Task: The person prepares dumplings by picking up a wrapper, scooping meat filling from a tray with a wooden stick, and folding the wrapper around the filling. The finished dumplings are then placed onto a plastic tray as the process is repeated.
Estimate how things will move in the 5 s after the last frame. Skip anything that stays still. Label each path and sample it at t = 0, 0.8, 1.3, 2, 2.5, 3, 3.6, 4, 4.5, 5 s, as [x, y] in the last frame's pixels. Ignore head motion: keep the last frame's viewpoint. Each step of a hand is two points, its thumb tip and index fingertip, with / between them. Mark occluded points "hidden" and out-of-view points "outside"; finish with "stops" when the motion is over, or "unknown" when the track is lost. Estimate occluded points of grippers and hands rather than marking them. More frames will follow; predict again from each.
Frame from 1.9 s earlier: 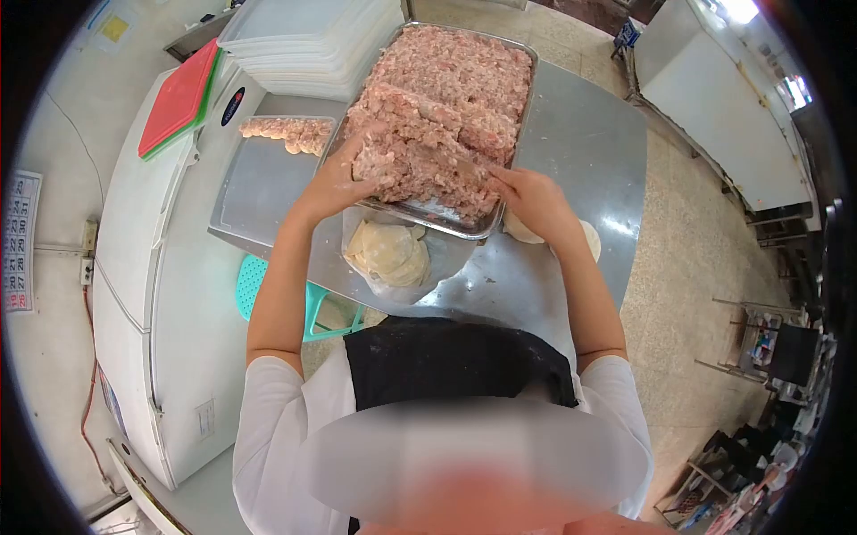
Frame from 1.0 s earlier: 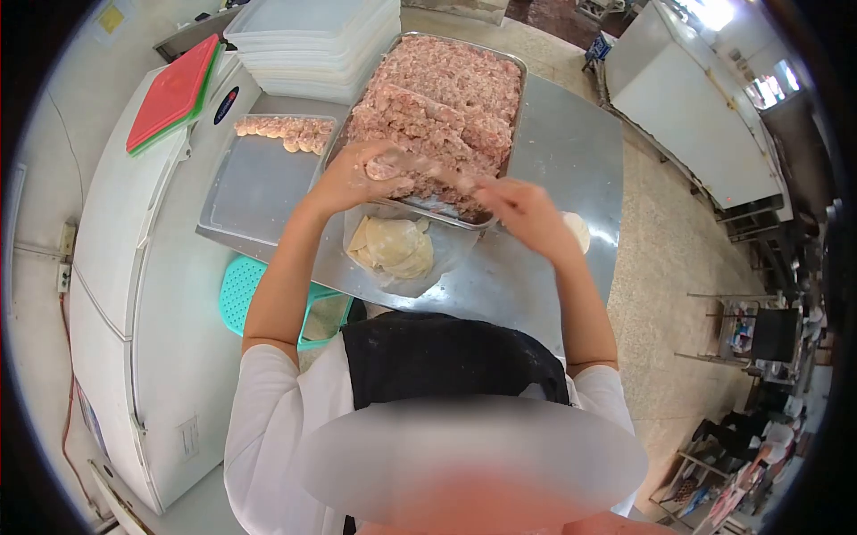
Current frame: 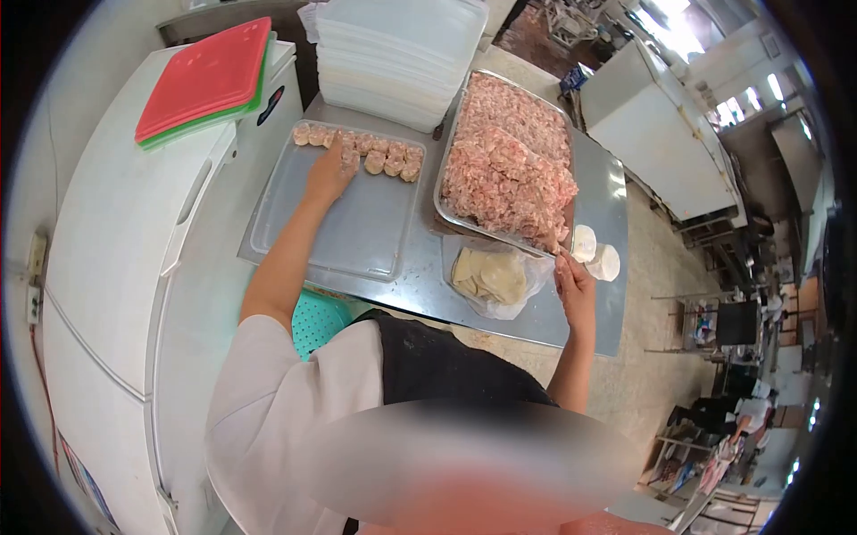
wooden filling stick: [549, 238] [542, 246] [552, 234] [534, 227] [513, 218] [535, 202] [587, 196] [568, 223] [557, 214] [539, 210]
round dumpling wrapper: hidden hidden [497, 263] [488, 254] [444, 200] [493, 180] [545, 186] [549, 212] [518, 201] [494, 200]
left hand: [355, 165]/[340, 131] [366, 217]/[364, 188] [501, 270]/[497, 259] [487, 263]/[484, 251] [445, 198]/[431, 189] [465, 150]/[501, 155] [554, 173]/[545, 156] [563, 229]/[563, 207] [536, 226]/[525, 204] [511, 217]/[504, 184]
right hand: [559, 260]/[553, 250] [566, 250]/[565, 252] [573, 233]/[572, 233] [561, 230]/[560, 231] [537, 229]/[536, 240] [565, 230]/[563, 219] [608, 218]/[600, 204] [593, 238]/[583, 228] [581, 230]/[575, 219] [576, 236]/[577, 221]

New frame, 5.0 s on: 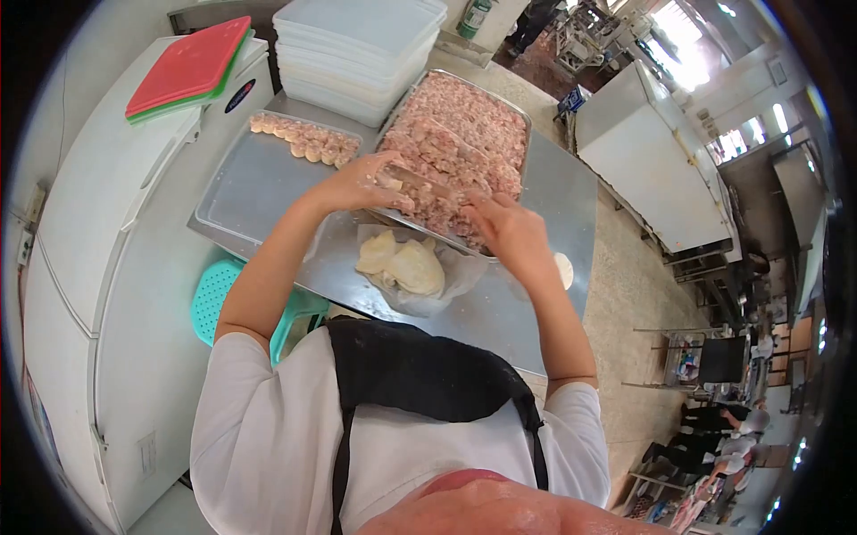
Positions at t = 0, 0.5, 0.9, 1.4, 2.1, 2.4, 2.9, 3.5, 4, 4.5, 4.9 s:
wooden filling stick: [428, 186] [341, 171] [436, 231] [484, 236] [450, 232] [444, 231] [427, 221] [419, 168] [441, 188] [421, 176] [387, 205]
round dumpling wrapper: [388, 178] [267, 162] [277, 142] [287, 146] stops
round dumpling wrapper: hidden hidden hidden hidden [407, 260] [409, 259] [363, 211] [373, 167] [415, 165] [349, 155] [332, 169]
left hand: [402, 195]/[401, 162] [272, 182]/[278, 152] [277, 151]/[273, 123] [290, 163]/[295, 126] [406, 262]/[406, 250] [405, 254]/[407, 247] [350, 197]/[363, 195] [353, 148]/[369, 148] [374, 132]/[418, 140] [350, 150]/[355, 139] [340, 184]/[336, 152]
right hand: [473, 217]/[478, 202] [371, 203]/[378, 190] [438, 269]/[438, 260] [508, 243]/[520, 254] [485, 244]/[486, 246] [480, 245]/[480, 245] [451, 240]/[452, 243] [437, 187]/[429, 197] [475, 221]/[473, 203] [453, 184]/[463, 186] [415, 216]/[417, 215]

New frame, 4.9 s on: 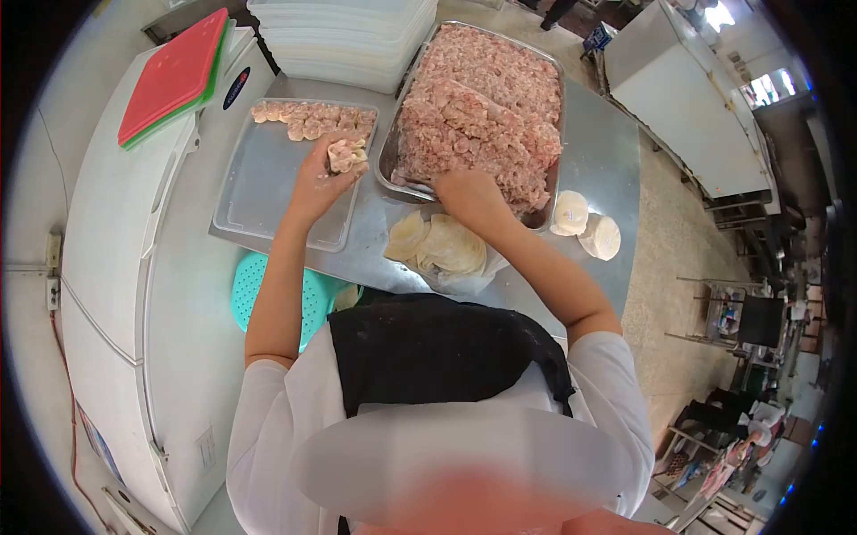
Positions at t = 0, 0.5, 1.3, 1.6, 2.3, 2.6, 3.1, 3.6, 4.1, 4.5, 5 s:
wooden filling stick: [415, 183] [467, 185] [532, 171] [518, 190] [469, 198] [387, 189] [361, 174] [461, 215] [497, 195] [504, 211] [540, 194]
round dumpling wrapper: [347, 156] [440, 167] [473, 163] [490, 179] [440, 186] [355, 178] [270, 156] [282, 129] stops
round dumpling wrapper: hidden hidden hidden hidden hidden hidden hidden hidden hidden [451, 235] [432, 211]
left hand: [359, 172]/[348, 136] [459, 191]/[469, 167] [497, 182]/[481, 152] [518, 200]/[514, 169] [466, 209]/[462, 182] [372, 208]/[369, 178] [275, 181]/[275, 158] [289, 137]/[276, 107] [380, 210]/[382, 191] [447, 246]/[443, 240] [420, 200]/[424, 193]
right hand: [448, 192]/[450, 191] [501, 210]/[496, 202] [559, 190]/[553, 185] [554, 213]/[541, 203] [512, 228]/[501, 210] [441, 211]/[441, 191] [388, 208]/[394, 190] [472, 244]/[467, 247] [520, 195]/[521, 199] [534, 222]/[536, 222] [557, 194]/[561, 198]

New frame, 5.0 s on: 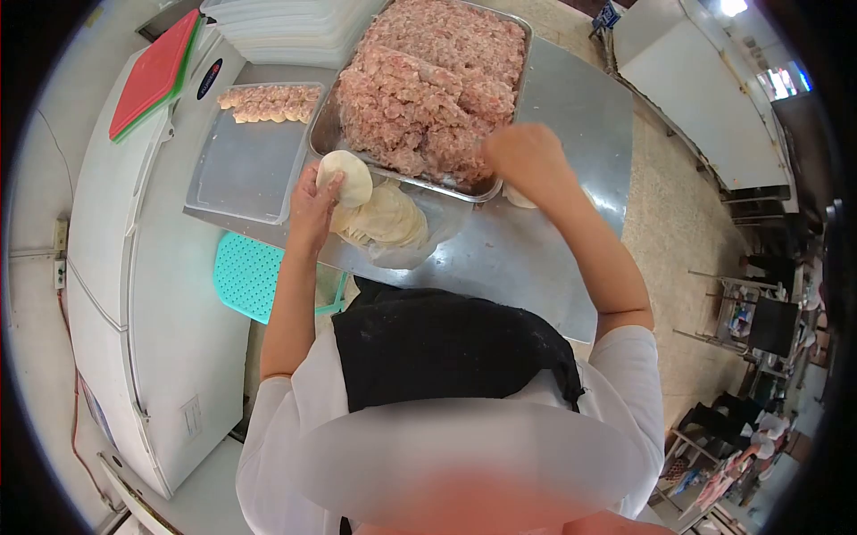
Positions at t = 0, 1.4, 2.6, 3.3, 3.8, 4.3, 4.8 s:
wooden filling stick: [467, 154] [427, 109] [424, 138] [466, 113] [421, 118] [342, 128] [336, 142]
round dumpling wrapper: [344, 178] [402, 99] [393, 128] [382, 112] [376, 124] [240, 138] [227, 114]
left hand: [328, 167]/[338, 161] [360, 72]/[402, 67] [408, 156]/[425, 115] [404, 116]/[396, 71] [394, 151]/[394, 122] [248, 159]/[252, 132] [231, 118]/[215, 95]
right hand: [488, 153]/[496, 157] [445, 128]/[434, 138] [475, 163]/[465, 152] [506, 131]/[501, 115] [476, 138]/[475, 125] [350, 151]/[355, 130] [335, 177]/[342, 172]

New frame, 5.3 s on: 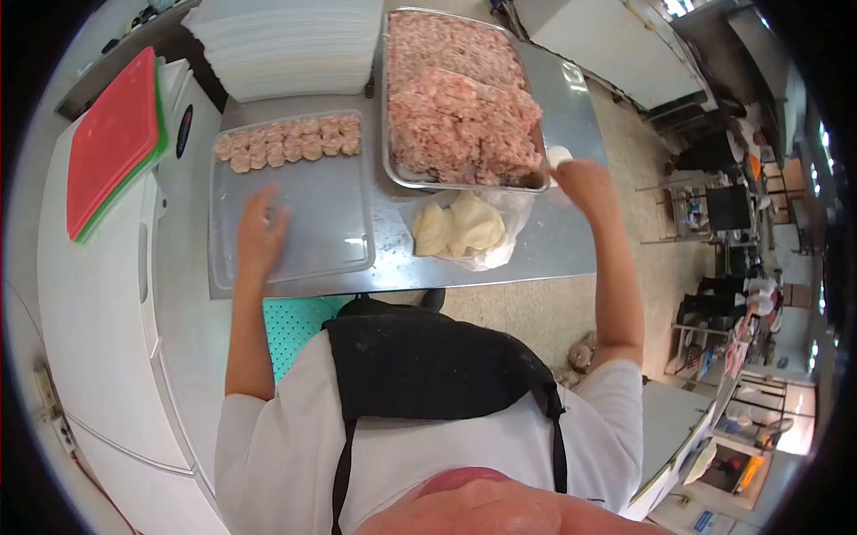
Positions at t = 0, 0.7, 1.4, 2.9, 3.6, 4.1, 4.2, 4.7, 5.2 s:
wooden filling stick: [533, 170] [525, 174] [512, 181] [524, 152] [555, 148] [520, 129] [523, 129] [520, 151] [529, 134]
round dumpling wrapper: hidden [442, 222] [474, 191] [449, 132] [518, 138] [474, 137] [466, 132] [496, 140] [474, 133]
left hand: [285, 215]/[276, 188] [440, 231]/[432, 225] [470, 193]/[465, 181] [420, 108]/[445, 100] [530, 145]/[513, 86] [499, 155]/[490, 144] [491, 141]/[476, 133] [522, 162]/[500, 125] [499, 151]/[481, 128]
right hand: [553, 171]/[567, 180] [550, 169]/[555, 173] [541, 188]/[539, 187] [553, 171]/[550, 161] [576, 154]/[559, 160] [550, 134]/[540, 121] [553, 145]/[541, 131] [552, 161]/[537, 155] [558, 149]/[553, 143]

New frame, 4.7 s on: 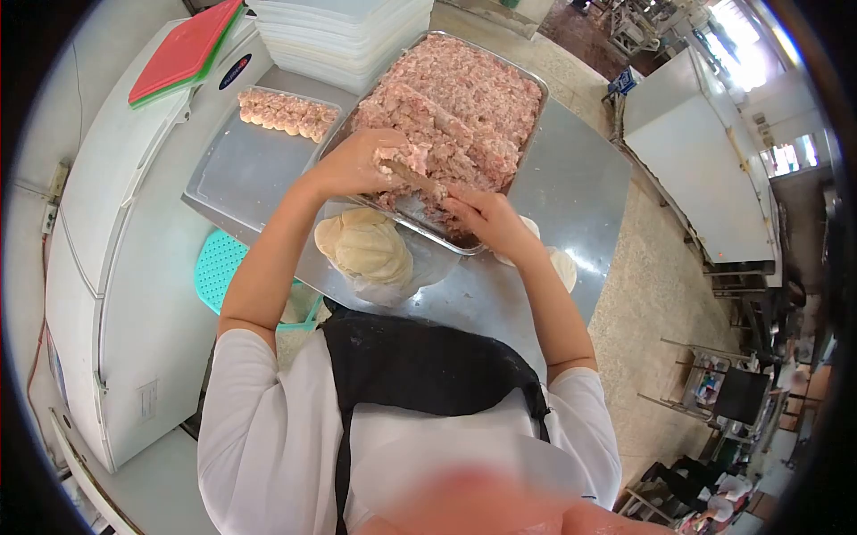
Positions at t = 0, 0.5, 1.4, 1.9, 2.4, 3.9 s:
wooden filling stick: [416, 181] [460, 176] [359, 196] [345, 205] [437, 215] [430, 224]
round dumpling wrapper: [394, 160] [376, 147] [224, 128] [236, 108] [237, 119] [237, 119]
left hand: [402, 189]/[407, 147] [386, 170]/[388, 145] [226, 137]/[222, 121] [232, 106]/[236, 90] [263, 175]/[266, 150] [345, 200]/[340, 194]
right hand: [452, 207]/[446, 196] [488, 205]/[492, 198] [357, 228]/[366, 220] [334, 239]/[345, 231] [459, 226]/[473, 235] [469, 241]/[471, 243]

